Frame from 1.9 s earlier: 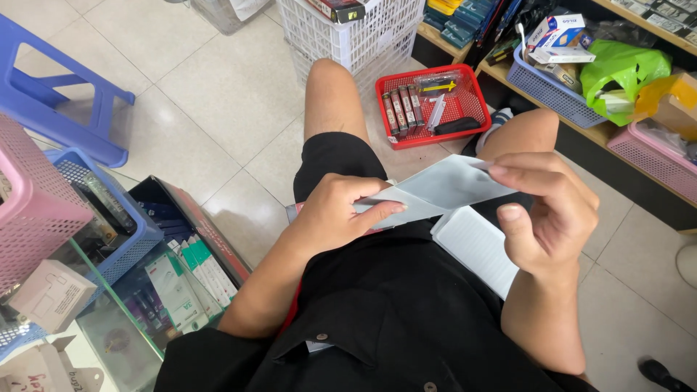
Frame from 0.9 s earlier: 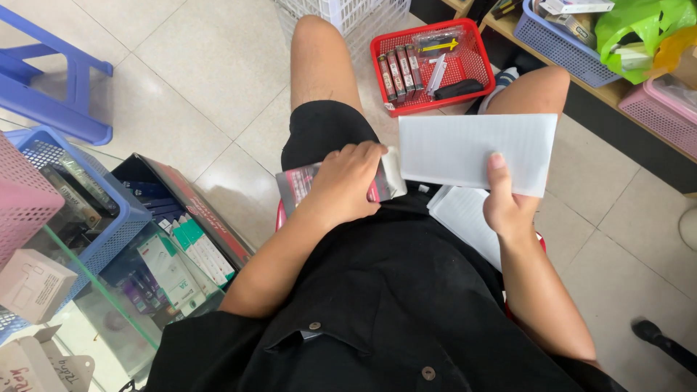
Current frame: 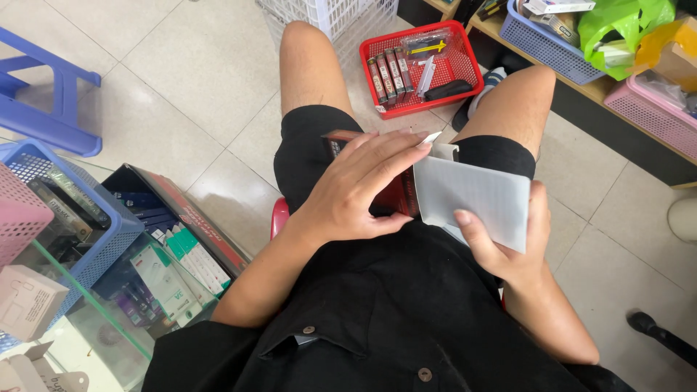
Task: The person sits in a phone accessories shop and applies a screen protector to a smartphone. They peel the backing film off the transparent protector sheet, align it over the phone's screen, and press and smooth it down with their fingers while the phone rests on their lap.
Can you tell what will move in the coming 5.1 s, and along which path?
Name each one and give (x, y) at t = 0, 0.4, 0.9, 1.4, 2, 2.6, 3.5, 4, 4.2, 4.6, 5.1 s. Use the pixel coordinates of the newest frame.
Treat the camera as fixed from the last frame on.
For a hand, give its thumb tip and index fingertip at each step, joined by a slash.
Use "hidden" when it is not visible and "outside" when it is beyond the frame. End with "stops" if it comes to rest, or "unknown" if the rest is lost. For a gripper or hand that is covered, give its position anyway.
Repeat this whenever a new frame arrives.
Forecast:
red and black screen protector box: (387, 183) (397, 193) (343, 196) (325, 190) stops
white protector sleeve: (468, 221) (468, 221) (493, 208) (443, 143) (384, 212) (374, 210) (445, 206) (429, 163) (430, 180) (365, 138) (318, 117)
black glass screen protector: hidden hidden hidden hidden hidden hidden (468, 191) (446, 199) (442, 199) (398, 160) (370, 140)
left hand: (409, 215)/(422, 144) (401, 227)/(422, 139) (382, 227)/(400, 168) (419, 236)/(408, 131) (392, 267)/(449, 207) (401, 256)/(440, 200) (401, 244)/(443, 204) (410, 178)/(440, 166) (390, 190)/(460, 184) (352, 151)/(419, 165) (327, 143)/(389, 142)
right hand: (474, 210)/(495, 190) (459, 190)/(470, 156) (463, 192)/(472, 174) (495, 148)/(513, 121) (497, 199)/(514, 188) (455, 209)/(461, 196) (477, 195)/(493, 183) (509, 169)/(519, 154) (491, 164)/(499, 143) (438, 200)/(428, 157) (373, 262)/(340, 210)

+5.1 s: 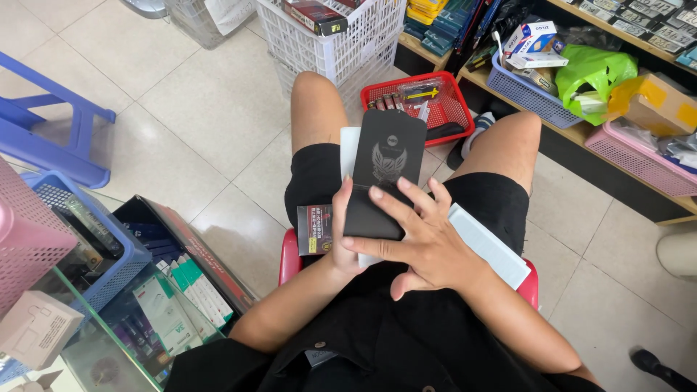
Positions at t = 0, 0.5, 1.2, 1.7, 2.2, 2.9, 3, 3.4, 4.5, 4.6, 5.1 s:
red and black screen protector box: (317, 229) (317, 229) (317, 229) (317, 229) (317, 229) (317, 229) (317, 229) (317, 229) (360, 213) (362, 213) (392, 182)
white protector sleeve: (348, 158) (412, 196) (418, 213) (415, 214) (404, 206) (430, 215) (422, 212) (433, 219) (516, 185) (509, 184) (496, 205)
black glass screen protector: (383, 176) (430, 231) (507, 260) (473, 267) (436, 274) (554, 208) (546, 202) (525, 193) hidden hidden hidden
left hand: (342, 178)/(400, 178) (407, 219)/(442, 251) (399, 208)/(399, 202) (395, 208)/(403, 197) (404, 216)/(399, 203) (423, 221)/(416, 210) (421, 216)/(414, 208) (426, 216)/(422, 205) (385, 245)/(399, 192) (385, 240)/(400, 191) (411, 205)/(400, 136)
right hand: (387, 295)/(354, 242) (467, 171)/(458, 135) (507, 193)/(482, 203) (430, 232)/(433, 211) (452, 221)/(448, 204) (631, 220)/(676, 197) (619, 208)/(657, 195) (563, 184)/(629, 176) (546, 193)/(561, 186) (548, 193)/(565, 185) (537, 230)/(575, 225)

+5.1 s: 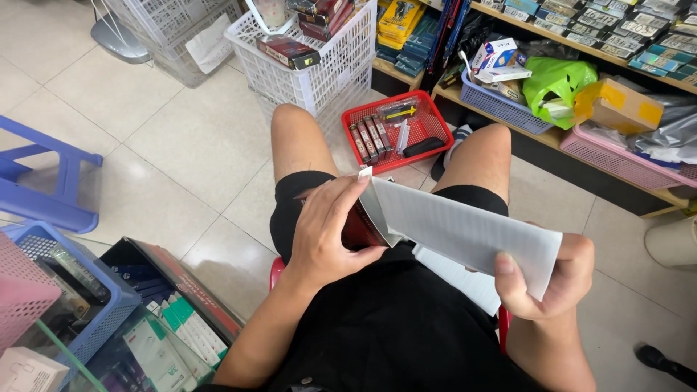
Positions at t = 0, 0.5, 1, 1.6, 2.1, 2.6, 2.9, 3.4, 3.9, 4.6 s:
red and black screen protector box: (359, 221) (380, 245) (390, 253) (343, 250) (333, 253) stops
white protector sleeve: (466, 231) (428, 242) hidden hidden hidden hidden hidden hidden hidden hidden
white protector sleeve: (460, 279) (460, 279) (460, 279) (465, 243) (382, 239) (408, 229) (410, 275) (413, 267) (409, 265) (415, 267)
left hand: (384, 239)/(362, 178) (409, 275)/(395, 198) (406, 295)/(404, 204) (379, 259)/(367, 206) (410, 280)/(363, 199) (317, 322)/(387, 208) (412, 308)/(447, 274) (413, 303)/(434, 276) (407, 305)/(442, 267) (384, 309)/(411, 287)
right hand: (506, 254)/(541, 246) (439, 286)/(448, 239) (439, 250)/(442, 215) (477, 216)/(473, 206) (451, 184)/(461, 181) (464, 206)/(479, 186) (434, 239)/(438, 237) (432, 254)/(447, 237) (444, 285)/(449, 255) (470, 278)/(487, 265)

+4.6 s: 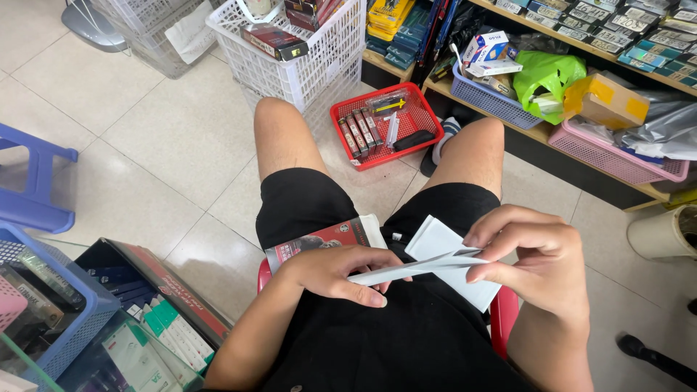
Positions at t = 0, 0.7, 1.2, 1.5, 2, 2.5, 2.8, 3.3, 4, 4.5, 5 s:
white protector sleeve: (414, 268) (388, 288) (387, 280) (334, 276) (330, 230) (350, 266) (355, 240) (293, 306) (323, 334) (337, 303) (320, 246)
black glass screen protector: hidden (443, 273) (461, 246) (584, 226) (533, 244) (490, 199) (423, 244) (361, 211) (373, 232) (491, 177) (455, 259)
thin translucent inner sleeve with logo: hidden hidden hidden (446, 231) (369, 285) (346, 305) (359, 293) (345, 312) (356, 331) (364, 286) (378, 237)
left hand: (377, 307)/(405, 283) (397, 318)/(432, 278) (395, 299)/(422, 292) (373, 257)/(410, 254) (327, 186)/(374, 186) (386, 276)/(427, 249) (378, 224)/(419, 225) (324, 197)/(393, 199) (344, 212)/(404, 240) (367, 237)/(404, 228) (370, 237)/(354, 228)
right hand: (467, 275)/(484, 261) (433, 282)/(448, 259) (488, 228)/(499, 229) (684, 229)/(637, 228) (604, 213)/(587, 209) (588, 176)/(585, 181) (472, 197)/(478, 193) (379, 316)/(358, 273) (399, 249)/(364, 196) (555, 147)/(540, 151) (506, 235)/(500, 225)

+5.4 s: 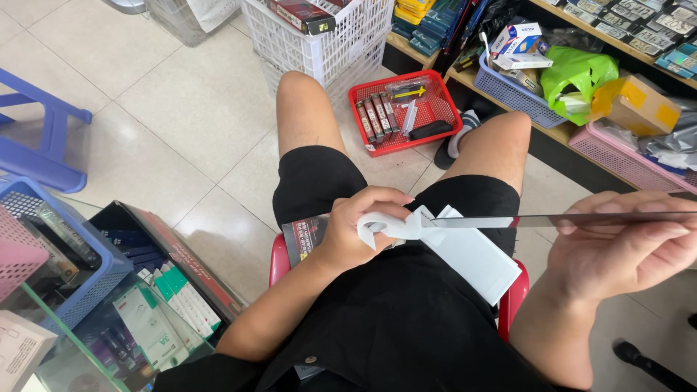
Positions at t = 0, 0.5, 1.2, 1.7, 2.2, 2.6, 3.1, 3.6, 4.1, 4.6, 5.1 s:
white protector sleeve: (376, 226) (374, 226) (375, 222) (382, 226) (385, 234) (371, 221) (370, 217) (381, 213) (387, 227) (393, 230) (394, 236)
black glass screen protector: (555, 220) (578, 215) (551, 216) (528, 212) (474, 222) (472, 208) hidden hidden hidden hidden hidden
thin translucent inner sleeve with logo: (415, 223) (423, 225) (424, 228) (428, 242) (434, 240) (423, 232) (425, 230) (554, 202) (504, 218) (485, 205) hidden
left hand: (403, 226)/(405, 199) (406, 232)/(404, 220) (408, 233)/(403, 221) (413, 240)/(409, 229) (419, 242)/(414, 229) (404, 226)/(400, 213) (403, 223)/(404, 214) (401, 218)/(398, 200) (406, 230)/(402, 193) (402, 237)/(405, 196) (402, 224)/(400, 183)
right hand: (676, 225)/(644, 213) (689, 244)/(662, 226) (646, 229)/(621, 216) (603, 213)/(594, 207) (481, 223)/(499, 213) (487, 225)/(524, 204) (444, 252)/(460, 220) (632, 212)/(664, 186) (570, 214)/(601, 214) (545, 213)/(586, 206) (405, 249)/(414, 209)

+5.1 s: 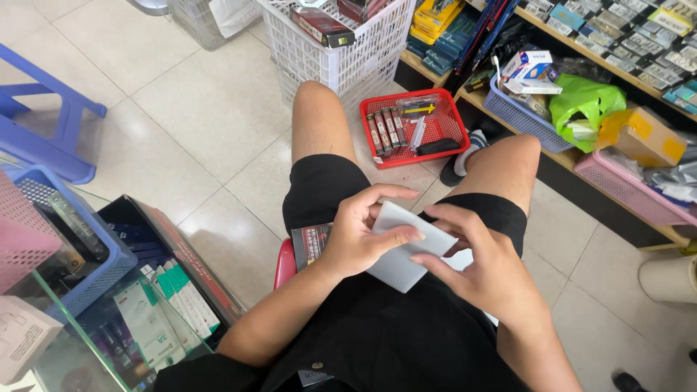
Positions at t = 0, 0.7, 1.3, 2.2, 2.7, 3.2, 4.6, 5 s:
red and black screen protector box: (313, 244) (396, 221) (390, 225) (361, 247) (365, 244) (356, 237) stops
white protector sleeve: (408, 247) (532, 229) (496, 247) hidden hidden hidden hidden hidden
white protector sleeve: (460, 260) (460, 260) (460, 260) (460, 260) (496, 264) (524, 212) (471, 258) (418, 277)
left hand: (416, 236)/(415, 195) (412, 246)/(418, 178) (416, 244)/(411, 176) (386, 277)/(404, 202) (400, 264)/(404, 215) (430, 309)/(448, 230) (424, 306)/(464, 259) (383, 317)/(435, 279)
right hand: (418, 261)/(430, 221) (560, 244)/(595, 241) (525, 266)/(565, 268) (454, 252)/(450, 212) (468, 243)/(464, 211) (525, 203)/(547, 167) (476, 273)/(480, 257) (460, 295)/(480, 281)

